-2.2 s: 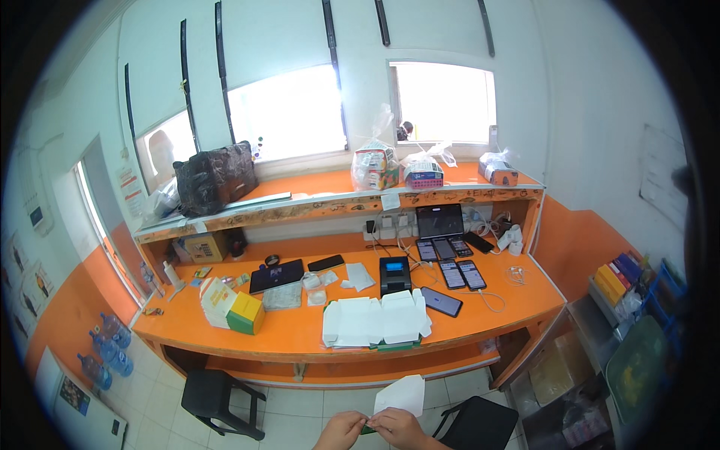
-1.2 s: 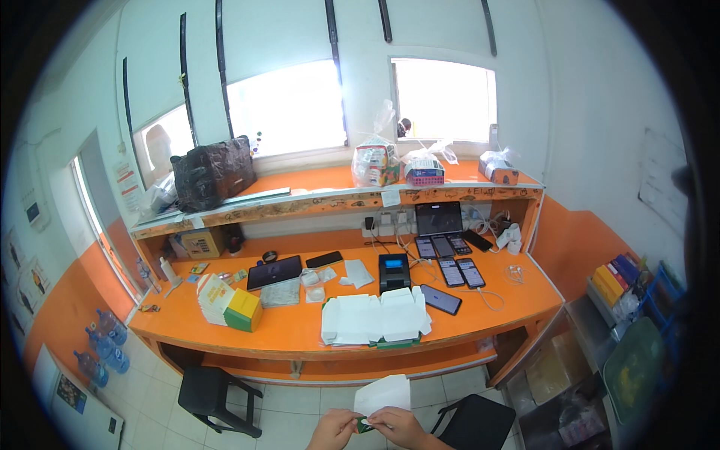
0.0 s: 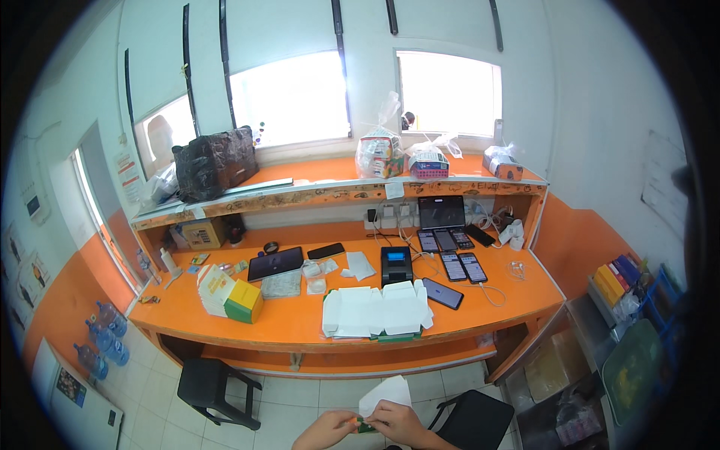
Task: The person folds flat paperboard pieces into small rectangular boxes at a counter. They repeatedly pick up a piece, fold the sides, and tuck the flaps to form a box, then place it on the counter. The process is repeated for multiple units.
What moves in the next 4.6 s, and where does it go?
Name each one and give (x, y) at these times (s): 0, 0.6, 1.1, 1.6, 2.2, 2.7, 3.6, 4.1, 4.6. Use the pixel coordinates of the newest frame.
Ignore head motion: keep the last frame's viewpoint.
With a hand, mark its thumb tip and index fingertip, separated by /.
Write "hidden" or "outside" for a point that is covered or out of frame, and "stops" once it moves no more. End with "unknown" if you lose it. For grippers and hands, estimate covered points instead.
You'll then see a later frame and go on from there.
white, yellow, green and orange paperboard box: (384, 405) (382, 412) (385, 408) (386, 432) (358, 418) (365, 435) (366, 432) (373, 430) (365, 377)
left hand: (361, 425)/(362, 422) (358, 440)/(361, 426) (359, 442)/(363, 430) (362, 440)/(354, 441) (301, 383)/(303, 380) (365, 424)/(364, 425) (371, 436)/(368, 433) (377, 425)/(374, 424) (355, 399)/(357, 389)
right hand: (368, 423)/(367, 421) (368, 427)/(367, 424) (369, 428)/(369, 426) (366, 436)/(366, 431) (390, 421)/(388, 417) (391, 430)/(391, 424) (386, 425)/(380, 422) (388, 416)/(380, 410) (368, 417)/(372, 396)

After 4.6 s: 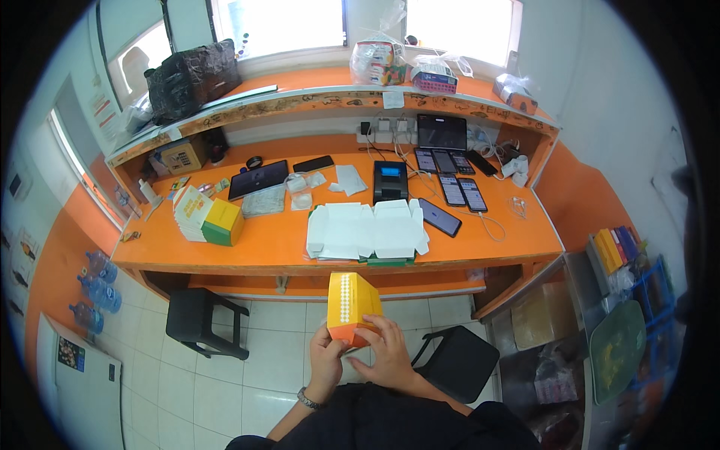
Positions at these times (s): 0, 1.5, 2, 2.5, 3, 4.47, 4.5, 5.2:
white, yellow, green and orange paperboard box: (352, 308) (319, 328) (334, 334) (336, 327) (334, 302) (202, 224) (201, 222) (181, 198)
left hand: (340, 334)/(343, 321) (347, 348)/(338, 347) (342, 340)/(338, 341) (350, 343)/(349, 339) (346, 341)/(342, 321) (222, 246)/(227, 236) (221, 244)/(224, 234) (195, 219)/(203, 212)
right hand: (354, 355)/(359, 332) (360, 341)/(365, 336) (367, 332)/(371, 334) (363, 338)/(367, 338) (351, 345)/(350, 331) (251, 243)/(252, 238) (246, 242)/(247, 237) (224, 233)/(257, 222)

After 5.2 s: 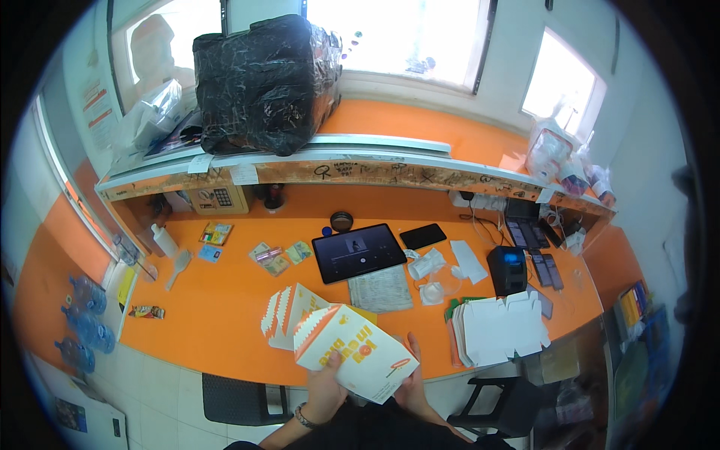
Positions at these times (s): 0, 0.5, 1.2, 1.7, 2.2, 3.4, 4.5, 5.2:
white, yellow, green and orange paperboard box: (356, 353) (386, 354) (359, 324) (305, 328) (312, 323) (341, 344) stops
white, yellow, green and orange paperboard box: (503, 328) (503, 328) (503, 328) (503, 328) (506, 327) (534, 378) (508, 374) (519, 368)
left hand: (333, 350)/(331, 331) (377, 361)/(378, 347) (355, 328)/(354, 305) (297, 344)/(280, 321) (343, 325)/(333, 299) (521, 376)/(521, 369) (516, 392)/(516, 386) (522, 392)/(519, 381)
right hand: (405, 376)/(409, 336) (411, 365)/(429, 338) (362, 332)/(379, 300) (315, 335)/(323, 306) (442, 325)/(453, 316) (548, 401)/(565, 383) (533, 386)/(535, 382) (526, 393)/(531, 387)

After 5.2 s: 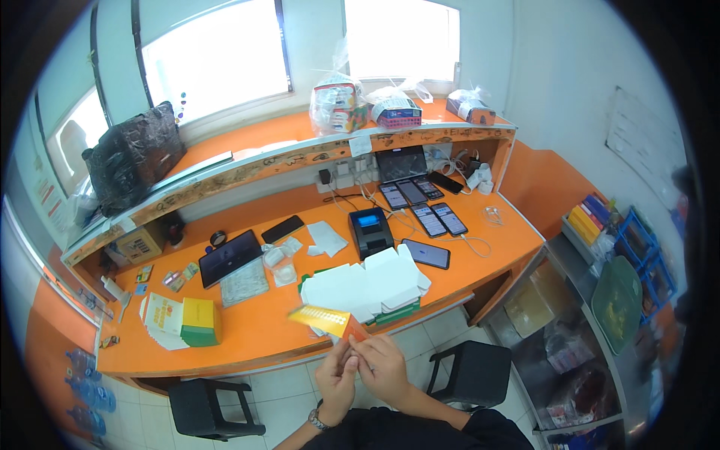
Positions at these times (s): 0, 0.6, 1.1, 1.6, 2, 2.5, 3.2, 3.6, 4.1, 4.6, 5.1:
white, yellow, green and orange paperboard box: (333, 324) (352, 358) (356, 364) (383, 379) (392, 285) (331, 344) (312, 372) (309, 378) (310, 362) (315, 339) (347, 338)
left hand: (350, 353)/(344, 340) (334, 349)/(330, 333) (347, 360)/(356, 355) (368, 387)/(362, 381) (352, 366)/(345, 365) (343, 355)/(335, 341) (336, 368)/(334, 356) (325, 372)/(321, 364) (338, 362)/(333, 354) (360, 364)/(358, 357) (313, 353)/(327, 352)
right hand: (353, 354)/(354, 345) (376, 359)/(374, 353) (370, 364)/(375, 366) (377, 378)/(379, 374) (415, 359)/(431, 335) (383, 361)/(366, 348) (362, 357)/(363, 349) (358, 357)/(358, 351) (345, 358)/(344, 346) (336, 378)/(332, 366) (367, 359)/(365, 358)

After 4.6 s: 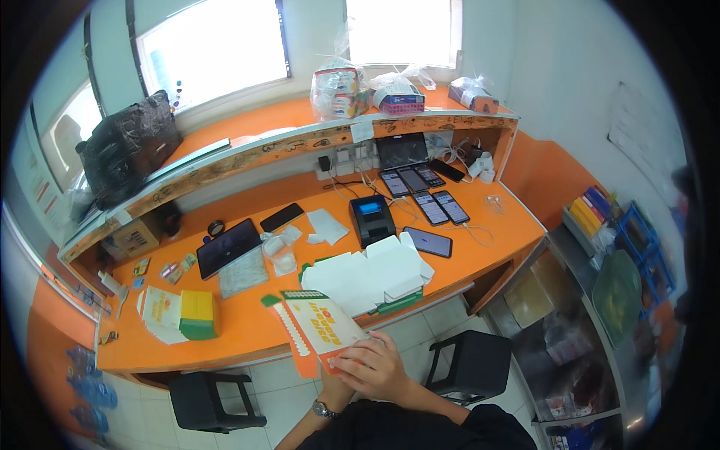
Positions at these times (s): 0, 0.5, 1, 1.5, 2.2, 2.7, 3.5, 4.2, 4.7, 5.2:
white, yellow, green and orange paperboard box: (321, 332) (361, 327) (339, 359) (333, 363) (338, 343) (361, 368) (369, 340) (368, 352) (381, 379) (374, 383)
left hand: (363, 355)/(361, 348) (316, 345)/(330, 344) (347, 356)/(343, 355) (346, 359)/(343, 354) (327, 355)/(314, 350) (335, 388)/(331, 348) (343, 362)/(341, 358) (359, 386)/(357, 377) (367, 391)/(355, 368) (355, 381)/(345, 362)
right hand: (341, 371)/(336, 359) (372, 351)/(370, 350) (362, 351)/(364, 350) (354, 361)/(356, 357) (354, 363)/(356, 351) (380, 337)/(372, 329) (361, 371)/(362, 370) (362, 376)/(364, 370) (363, 378)/(358, 374) (358, 374)/(359, 372)

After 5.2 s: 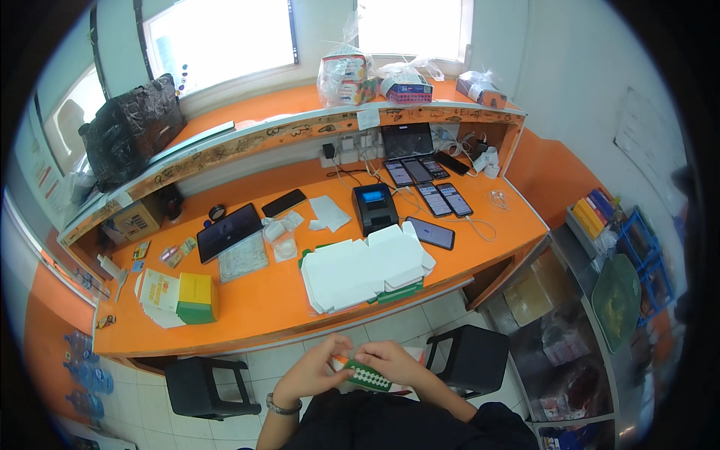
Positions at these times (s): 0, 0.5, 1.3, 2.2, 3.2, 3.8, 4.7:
white, yellow, green and orange paperboard box: (371, 372) (341, 368) (346, 340) (367, 372) (358, 379) (355, 381) (351, 341)
left hand: (352, 369)/(342, 350) (301, 334)/(297, 324) (294, 366)/(298, 342) (362, 368)/(360, 362) (372, 377)/(369, 379) (368, 389)/(360, 389) (318, 339)/(314, 312)
right hand: (355, 362)/(356, 361) (378, 365)/(372, 357) (411, 326)/(407, 309) (382, 356)/(380, 354) (382, 384)/(384, 386) (377, 388)/(381, 388) (395, 362)/(390, 361)

